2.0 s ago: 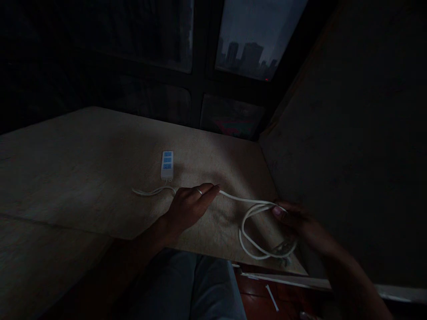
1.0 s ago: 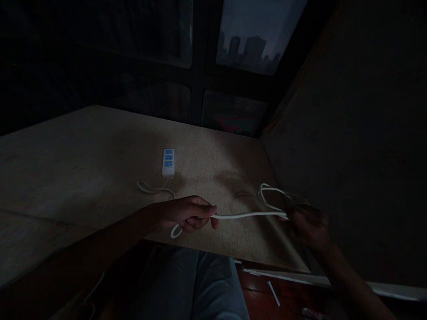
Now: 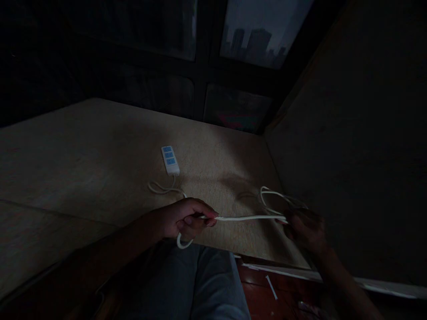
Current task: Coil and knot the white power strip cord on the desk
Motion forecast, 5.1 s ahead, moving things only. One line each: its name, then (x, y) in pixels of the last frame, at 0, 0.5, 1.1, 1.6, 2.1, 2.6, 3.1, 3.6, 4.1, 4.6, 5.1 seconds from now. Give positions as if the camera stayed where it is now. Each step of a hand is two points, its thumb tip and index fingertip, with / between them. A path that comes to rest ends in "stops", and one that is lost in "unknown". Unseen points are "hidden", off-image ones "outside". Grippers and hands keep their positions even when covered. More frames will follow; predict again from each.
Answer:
white power strip with cord: (220, 219) (218, 195) (220, 193) (210, 192) (207, 200) (218, 210) (221, 221) (202, 209) (201, 192) (208, 198) (208, 198)
left hand: (213, 216)/(206, 224) (213, 192)/(210, 204) (206, 230)/(196, 214) (221, 214)/(222, 208) (212, 210)/(207, 221) (237, 226)/(226, 225) (238, 235)/(229, 232) (214, 216)/(213, 217) (201, 193)/(202, 205) (212, 197)/(210, 209) (207, 195)/(211, 208)
right hand: (288, 218)/(282, 216) (272, 208)/(275, 220) (276, 207)/(264, 219) (253, 226)/(237, 236) (230, 244)/(230, 232) (229, 228)/(218, 208) (236, 235)/(227, 223) (233, 225)/(221, 207) (237, 190)/(229, 181) (234, 214)/(229, 197) (252, 203)/(242, 196)

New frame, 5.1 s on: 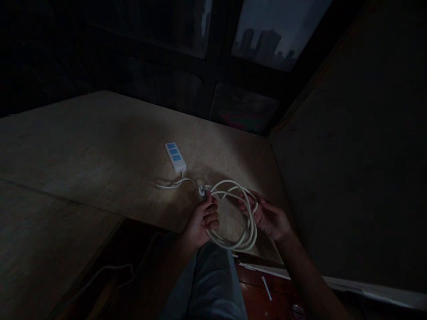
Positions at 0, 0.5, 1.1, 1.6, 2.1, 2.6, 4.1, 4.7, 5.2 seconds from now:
white power strip with cord: (212, 194) (206, 192) (206, 196) (206, 195) (205, 197) (200, 196) (204, 198) (212, 206) (212, 203)
left hand: (211, 191)/(215, 204) (197, 194)/(203, 203) (204, 194)/(207, 208) (206, 192)/(207, 207) (200, 196)/(202, 208) (200, 199)/(199, 208) (201, 195)/(200, 211) (210, 209)/(211, 223) (213, 205)/(211, 220)
right hand: (256, 202)/(246, 194) (252, 210)/(243, 209) (241, 209)/(241, 212) (243, 213)/(237, 213) (261, 211)/(245, 221) (253, 239)/(238, 252) (251, 209)/(243, 206) (233, 203)/(224, 197) (233, 190)/(230, 193)

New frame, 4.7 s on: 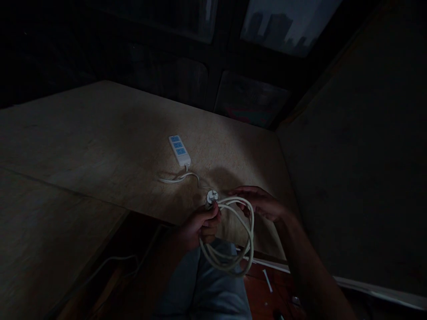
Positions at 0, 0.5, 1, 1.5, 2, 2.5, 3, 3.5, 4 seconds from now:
white power strip with cord: (219, 203) (218, 199) (228, 197) (226, 199) (226, 198) (226, 196) (230, 194) (237, 199) (244, 196)
left hand: (217, 206)/(217, 219) (220, 202)/(217, 216) (233, 197)/(239, 204) (228, 199)/(231, 214) (231, 202)/(219, 215) (225, 200)/(223, 207) (231, 202)/(224, 218) (241, 210)/(242, 223) (233, 233)/(228, 227)
right hand: (241, 200)/(231, 194) (241, 186)/(236, 189) (250, 200)/(240, 200) (250, 219)/(249, 210) (259, 217)/(264, 228) (259, 212)/(259, 221) (264, 227)/(261, 221) (274, 224)/(260, 230) (306, 221)/(288, 226)

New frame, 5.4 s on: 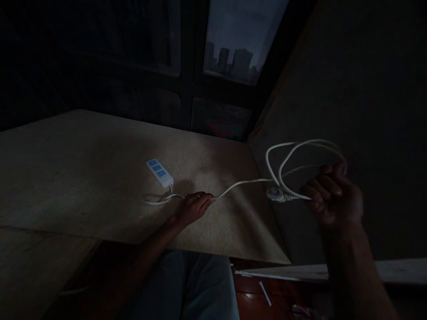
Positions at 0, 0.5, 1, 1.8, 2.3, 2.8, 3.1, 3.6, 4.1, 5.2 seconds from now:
white power strip with cord: (267, 178) (245, 186) (246, 185) (207, 191) (196, 189) (191, 197) (186, 209) (186, 203) (185, 208) (189, 209)
left hand: (212, 202)/(213, 200) (196, 191)/(193, 200) (185, 182)/(181, 186) (196, 187)/(198, 190) (200, 182)/(192, 180) (200, 186)/(199, 183) (199, 204)/(202, 200) (198, 179)/(191, 180) (211, 191)/(204, 188) (198, 188)/(192, 194)
right hand: (333, 165)/(330, 172) (306, 177)/(311, 179) (291, 196)/(287, 201) (234, 200)/(229, 206) (209, 200)/(202, 202) (221, 208)/(207, 205) (215, 190)/(207, 182) (216, 206)/(214, 208) (203, 205)/(215, 176) (222, 207)/(225, 210)

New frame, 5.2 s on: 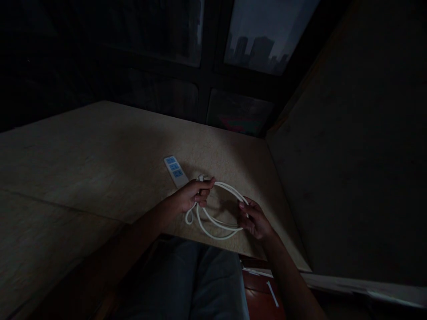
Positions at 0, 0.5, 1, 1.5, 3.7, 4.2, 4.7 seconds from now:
white power strip with cord: (207, 203) (208, 204) (202, 207) (196, 199) (269, 184) (266, 187) (253, 184)
left hand: (217, 182)/(210, 188) (231, 198)/(218, 193) unknown
right hand: (241, 204)/(243, 207) (238, 204)/(235, 189) (221, 193)/(206, 164) (217, 190)/(216, 181) (309, 200)/(308, 201) (305, 200)/(306, 203) (289, 201)/(294, 207)

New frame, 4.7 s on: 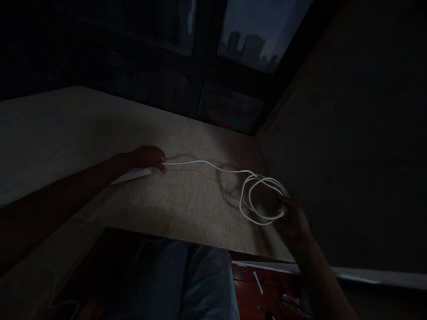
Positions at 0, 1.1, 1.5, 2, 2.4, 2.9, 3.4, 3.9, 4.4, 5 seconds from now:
white power strip with cord: (244, 182) (224, 194) (217, 199) (211, 196) (207, 194) (202, 199) (198, 202) (189, 192) (194, 202) (196, 196)
left hand: (167, 171)/(158, 167) (217, 206)/(207, 191) (215, 218)/(201, 211) (208, 217)/(208, 217) (207, 215)/(209, 215) (191, 210)/(194, 215) (180, 205)/(177, 221) (160, 202)/(162, 217) (172, 199)/(169, 213) (179, 194)/(177, 200)

